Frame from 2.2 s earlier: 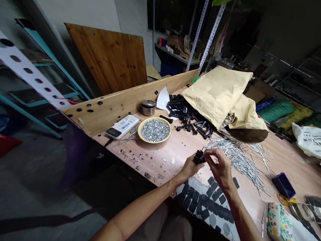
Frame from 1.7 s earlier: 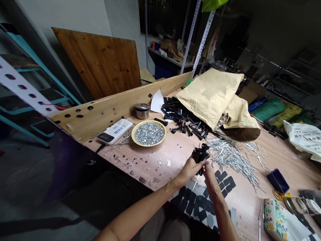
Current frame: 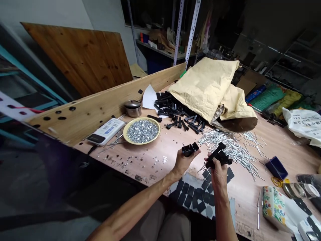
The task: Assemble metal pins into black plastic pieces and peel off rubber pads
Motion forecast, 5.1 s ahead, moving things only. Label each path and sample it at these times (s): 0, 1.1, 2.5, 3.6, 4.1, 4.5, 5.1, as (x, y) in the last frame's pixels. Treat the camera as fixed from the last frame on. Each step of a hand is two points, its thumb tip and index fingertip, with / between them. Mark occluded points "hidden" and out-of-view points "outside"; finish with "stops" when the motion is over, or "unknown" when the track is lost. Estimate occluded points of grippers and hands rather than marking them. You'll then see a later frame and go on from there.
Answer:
bunch of black plastic pieces with pins: (218, 156) (190, 160) (190, 138) (184, 140) stops
black plastic piece with metal pin: (190, 150) (181, 141) (180, 147) (185, 170) (180, 211) (166, 209) (155, 191)
left hand: (201, 156)/(196, 157) (192, 142)/(188, 148) (187, 146)/(185, 144) (199, 167)/(188, 178) (197, 217)/(189, 221) (178, 194)/(169, 209) (157, 177)/(162, 182)
right hand: (214, 158)/(212, 157) (187, 161)/(190, 162) (187, 140)/(189, 140) (215, 178)/(209, 171) outside/(214, 223) outside/(199, 219) (172, 208)/(171, 205)

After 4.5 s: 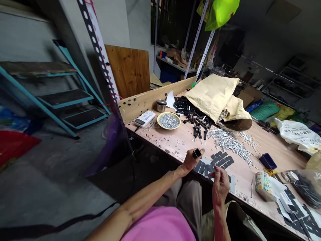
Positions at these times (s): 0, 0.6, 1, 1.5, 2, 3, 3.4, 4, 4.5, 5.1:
black plastic piece with metal pin: (197, 154) (189, 147) (192, 165) (187, 162) (183, 158) (191, 156) (193, 158) (198, 163) (201, 164) (204, 165)
left hand: (204, 146)/(198, 155) (192, 138)/(191, 145) (194, 167)/(196, 166) (179, 156)/(180, 161) (188, 150)/(189, 153) (192, 154)/(195, 153) (192, 158)/(197, 156) (195, 164)/(199, 163) (200, 165)/(202, 166) (203, 166)/(204, 169)
right hand: (217, 170)/(213, 168) (196, 162)/(193, 163) (198, 165)/(195, 168) (185, 153)/(183, 154) (192, 149)/(192, 149) (197, 153)/(195, 153) (198, 154)/(197, 156) (202, 158)/(200, 160) (207, 162)/(203, 164) (209, 162)/(207, 165)

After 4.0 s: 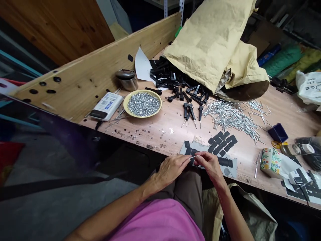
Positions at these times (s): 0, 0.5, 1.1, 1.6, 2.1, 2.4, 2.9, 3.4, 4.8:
black plastic piece with metal pin: (191, 160) (195, 161) (199, 163) (203, 168) (240, 155) (234, 157) (237, 148) (235, 149) (237, 151)
left hand: (187, 161)/(193, 157) (194, 162)/(198, 162) (198, 163)/(201, 164) (214, 154)/(213, 154) (201, 151)/(201, 144) (187, 148)/(188, 141) stops
right hand: (196, 155)/(195, 155) (202, 160)/(199, 161) (205, 160)/(203, 162) (208, 158)/(204, 157) (238, 147)/(234, 149) (231, 148)/(228, 151) (236, 144)/(234, 147) (232, 149)/(227, 151) (236, 150)/(234, 153)

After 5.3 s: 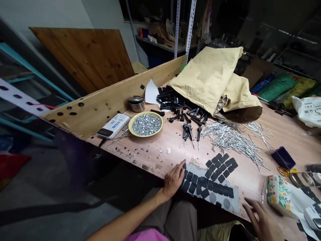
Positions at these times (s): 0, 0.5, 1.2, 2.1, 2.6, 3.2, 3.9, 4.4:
black plastic piece with metal pin: (199, 134) (198, 132) (162, 169) (152, 181) (170, 173) (175, 171) (177, 172) (180, 173)
left hand: (182, 169)/(186, 160) (171, 155)/(176, 151) (164, 166)/(168, 162) (165, 161)/(170, 160) (176, 165)/(182, 162) (178, 169)/(183, 162) (179, 170)/(184, 168) (181, 173)/(187, 169)

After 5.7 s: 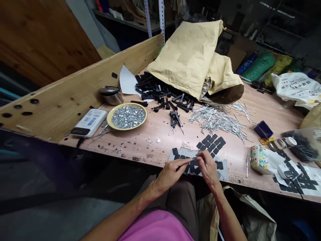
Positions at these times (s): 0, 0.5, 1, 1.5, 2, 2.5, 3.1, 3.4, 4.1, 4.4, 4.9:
black plastic piece with metal pin: (190, 163) (186, 167) (185, 168) (228, 153) (230, 147) (224, 157) (230, 145) (225, 150) hidden hidden hidden
left hand: (186, 164)/(194, 160) (185, 166)/(192, 163) (190, 154)/(188, 154) (183, 152)/(183, 146) (174, 154)/(174, 148) (175, 154)/(175, 147) (176, 153)/(176, 146) (175, 153)/(175, 146) (174, 152)/(177, 145) (173, 152)/(177, 145) (164, 138)/(172, 148)
right hand: (196, 156)/(195, 159) (192, 158)/(196, 164) (187, 158)/(185, 157) (223, 145)/(220, 147) (223, 144)/(221, 145) (219, 151)/(217, 154) (220, 147)/(218, 150) (220, 146)/(218, 149) (235, 183)/(235, 183) (193, 137)/(192, 140) (184, 136)/(179, 134)

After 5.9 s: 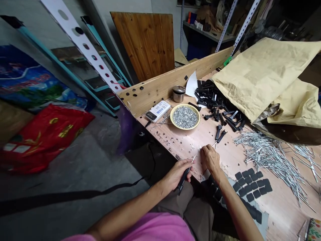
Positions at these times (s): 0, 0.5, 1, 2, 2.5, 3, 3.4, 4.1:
black plastic piece with metal pin: (183, 179) (186, 179) (200, 175) (207, 179) (211, 177) (211, 180) (214, 183) (219, 194)
left hand: (195, 163)/(195, 163) (200, 163)/(202, 160) (209, 168)/(210, 164) (213, 179)/(214, 173) (216, 179)/(216, 172) (214, 182)/(218, 176) (212, 184)/(221, 180) (214, 194)/(221, 192)
right hand: (203, 150)/(201, 152) (207, 155)/(209, 155) (212, 163)/(216, 163) (218, 174)/(214, 174) (223, 173)/(216, 170) (221, 178)/(217, 174) (224, 185)/(220, 181) (225, 199)/(220, 196)

